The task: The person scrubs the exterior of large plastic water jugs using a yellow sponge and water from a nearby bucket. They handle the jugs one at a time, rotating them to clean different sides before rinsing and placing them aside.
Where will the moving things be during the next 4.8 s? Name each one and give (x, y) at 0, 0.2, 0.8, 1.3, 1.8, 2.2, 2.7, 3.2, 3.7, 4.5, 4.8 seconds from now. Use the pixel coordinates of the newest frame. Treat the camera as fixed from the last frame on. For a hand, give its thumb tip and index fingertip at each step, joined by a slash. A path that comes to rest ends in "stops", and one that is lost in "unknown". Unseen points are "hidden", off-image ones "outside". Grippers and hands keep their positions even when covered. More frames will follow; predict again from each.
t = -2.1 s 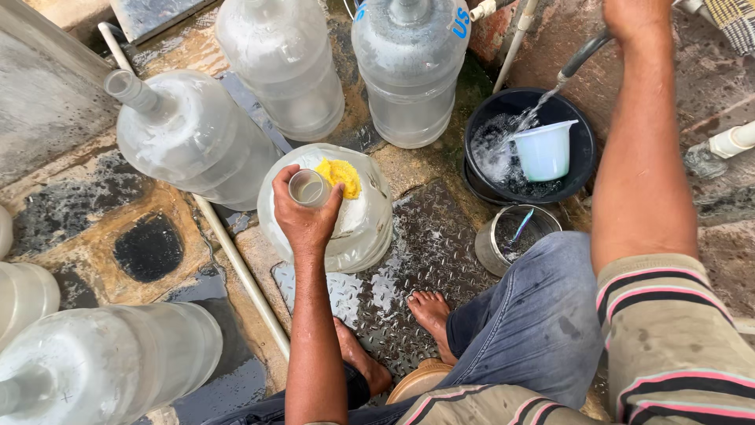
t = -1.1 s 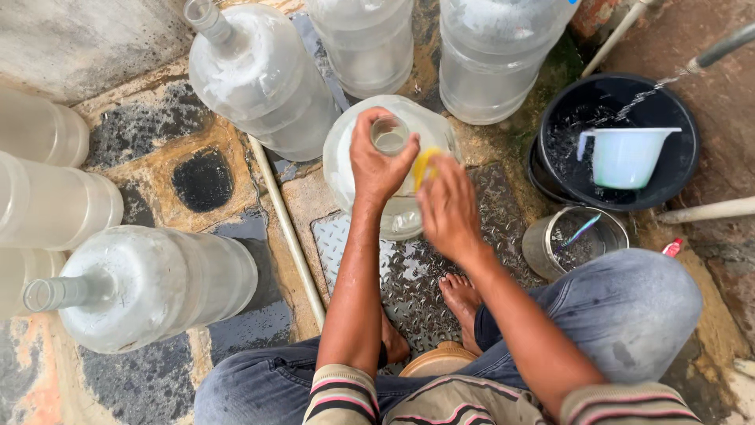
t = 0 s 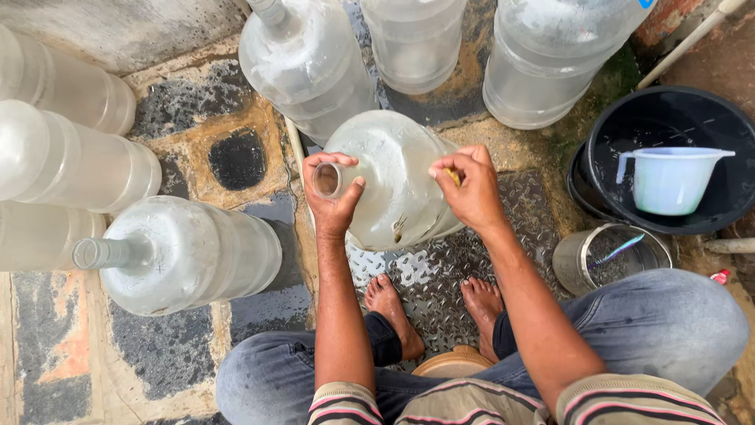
large clear plastic water jug: (389, 179) (391, 183) (384, 183) (387, 185) (385, 181) (385, 181) (386, 186) (392, 182) (389, 183) (427, 159) (428, 158)
yellow sponge: (453, 176) (437, 166) (412, 158) (441, 170) (433, 162) (417, 155) (416, 162) (445, 179) (440, 173) (446, 176) (445, 148)
left hand: (359, 183)/(332, 162) (360, 184)/(332, 162) (355, 189)/(328, 166) (359, 191)/(331, 168) (357, 186)/(328, 165) (350, 186)/(322, 164) (362, 191)/(335, 168) (369, 183)/(341, 160) (367, 183)/(339, 160) (441, 144)/(418, 122) (445, 140)/(427, 106)
right hand: (432, 172)/(436, 163) (420, 162)/(425, 147) (410, 160)/(410, 145) (427, 173)/(434, 163) (428, 174)/(424, 166) (416, 165)/(416, 156) (415, 166)/(413, 161) (446, 182)/(445, 171) (441, 170)/(435, 161) (456, 197)/(455, 170) (449, 161)/(452, 152)

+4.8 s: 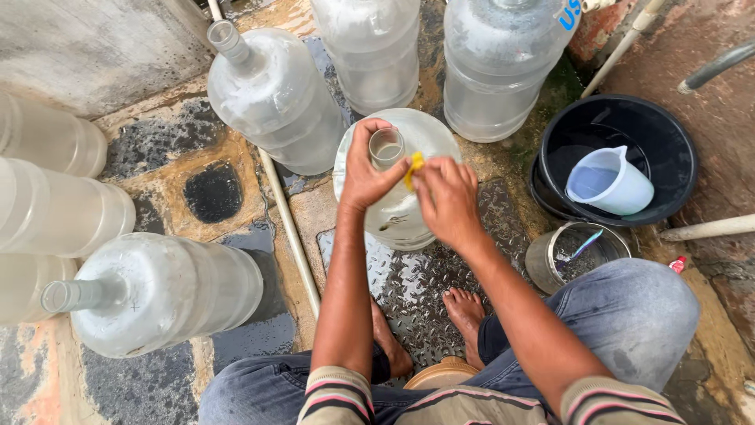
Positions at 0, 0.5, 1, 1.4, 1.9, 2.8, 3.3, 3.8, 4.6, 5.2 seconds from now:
large clear plastic water jug: (398, 179) (403, 175) (387, 204) (375, 223) (375, 232) (358, 194) (469, 117) (460, 59) (407, 81) (381, 92)
yellow sponge: (414, 169) (423, 207) (423, 181) (373, 194) (415, 183) (524, 121) outside hidden hidden hidden
left hand: (412, 162)/(392, 131) (420, 142)/(394, 126) (333, 195)/(307, 187) (294, 238)/(275, 226) (293, 241)/(268, 226) (248, 190)/(209, 171) (344, 233)/(330, 200) (426, 193)/(411, 168) (431, 189)/(418, 164) (420, 190)/(405, 167)
right hand: (419, 181)/(420, 172) (418, 232)/(421, 204) (431, 189)/(427, 155) (395, 209)/(386, 185) (425, 196)/(423, 179) (494, 197)/(473, 181) (732, 47)/(704, 37) (461, 182)/(455, 182) (406, 176)/(397, 176) (414, 167)/(405, 164)

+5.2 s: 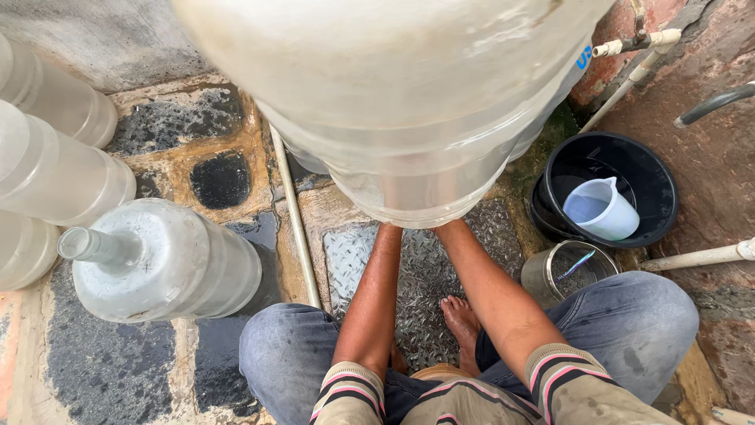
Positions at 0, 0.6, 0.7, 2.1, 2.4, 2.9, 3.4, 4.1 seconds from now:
large clear plastic water jug: (407, 100) (437, 193) (438, 202) (407, 202) (412, 200) (414, 214) (402, 221) (398, 221)
yellow sponge: hidden (548, 193) (527, 189) (402, 208) (397, 210) (458, 194) (446, 193) (429, 190)
left hand: (430, 187)/(417, 168) (360, 265)/(355, 246) (357, 263)/(356, 247) (354, 220)/(345, 202) (394, 212)/(384, 193) (446, 196)/(434, 179) (453, 203)/(437, 183) (447, 207)/(430, 187)
right hand: (425, 169)/(416, 167) (537, 195)/(550, 177) (523, 198)/(532, 173) (405, 210)/(408, 188) (438, 185)/(449, 159) (480, 203)/(499, 193) (479, 231)/(494, 229) (462, 229)/(483, 215)

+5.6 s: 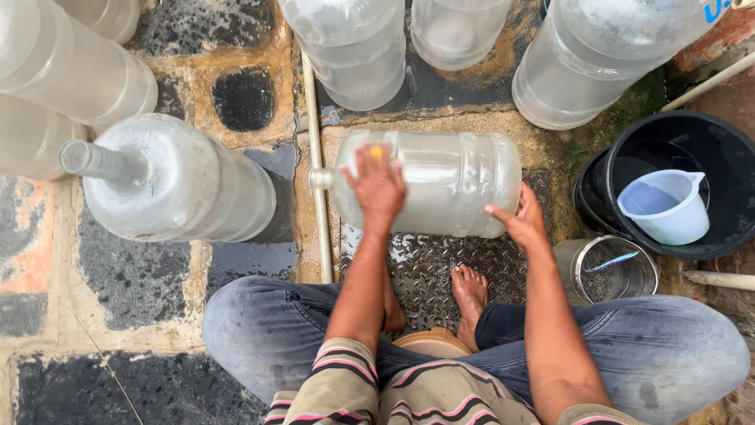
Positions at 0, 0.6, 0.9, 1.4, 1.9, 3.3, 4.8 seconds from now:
large clear plastic water jug: (425, 183) (431, 180) (428, 182) (421, 183) (430, 171) (448, 171) (446, 169)
yellow sponge: (376, 152) (407, 154) (430, 158) (386, 148) (492, 176) (533, 175) (417, 176)
left hand: (402, 166)/(385, 144) (418, 170)/(403, 145) (443, 176)/(424, 146) (394, 158)/(380, 139) (484, 186)/(482, 155) (525, 190)/(517, 153) (400, 164)/(392, 144)
right hand: (486, 212)/(507, 181) (481, 233)/(519, 218) (480, 231)/(516, 219) (470, 236)/(505, 219) (484, 216)/(513, 192) (489, 225)/(526, 212) (420, 183)/(418, 180)

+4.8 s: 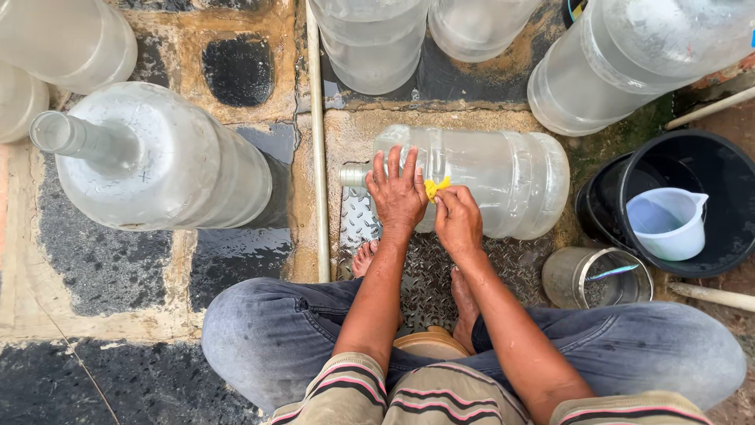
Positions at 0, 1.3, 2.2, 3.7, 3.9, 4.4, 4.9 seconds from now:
large clear plastic water jug: (466, 183) (466, 179) (491, 173) (489, 166) (495, 169) (469, 181) (467, 176)
yellow sponge: (436, 187) (441, 203) (552, 168) (478, 142) (429, 134) (418, 134) (496, 186)
light blue plastic scoop mug: (667, 223) (667, 223) (667, 223) (678, 176) (677, 207) stops
left hand: (418, 170)/(413, 148) (428, 217)/(416, 201) (486, 203)/(481, 173) (482, 156)/(467, 127) (447, 151)/(428, 123) (431, 147)/(414, 127) (449, 172)/(442, 138)
right hand: (438, 195)/(437, 191) (443, 202)/(444, 199) (541, 183)/(547, 169) (688, 173)/(693, 146) (631, 158)/(664, 142) (552, 200)/(578, 201) (506, 195)/(532, 179)

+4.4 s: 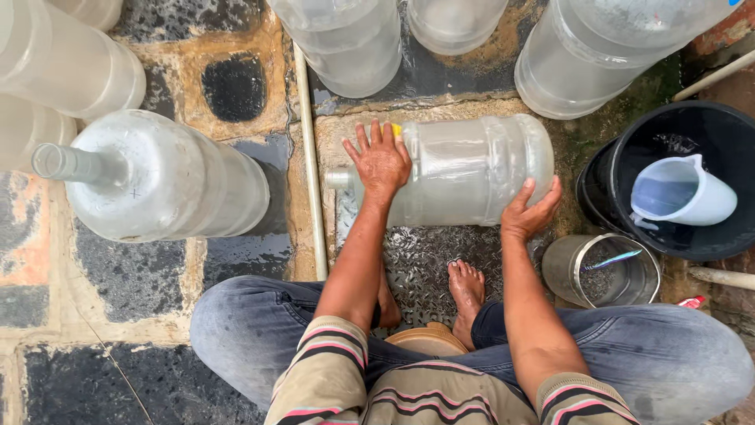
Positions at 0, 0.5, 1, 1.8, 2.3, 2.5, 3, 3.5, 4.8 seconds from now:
large clear plastic water jug: (448, 171) (444, 166) (439, 167) (438, 162) (437, 159) (437, 158) (434, 159) (432, 158) (430, 153)
yellow sponge: (395, 131) (474, 173) (406, 145) (416, 150) (412, 161) (414, 147) (407, 132) (411, 175) (407, 155)
left hand: (406, 143)/(390, 125) (425, 164)/(413, 133) (381, 161)/(369, 141) stops
right hand: (533, 181)/(560, 179) (484, 181)/(509, 162) (404, 163)/(408, 143) (409, 172)/(409, 158) (412, 171)/(409, 162) (411, 152)/(417, 143) (412, 133)/(413, 135) (413, 168)/(416, 166) (408, 145)/(410, 146)

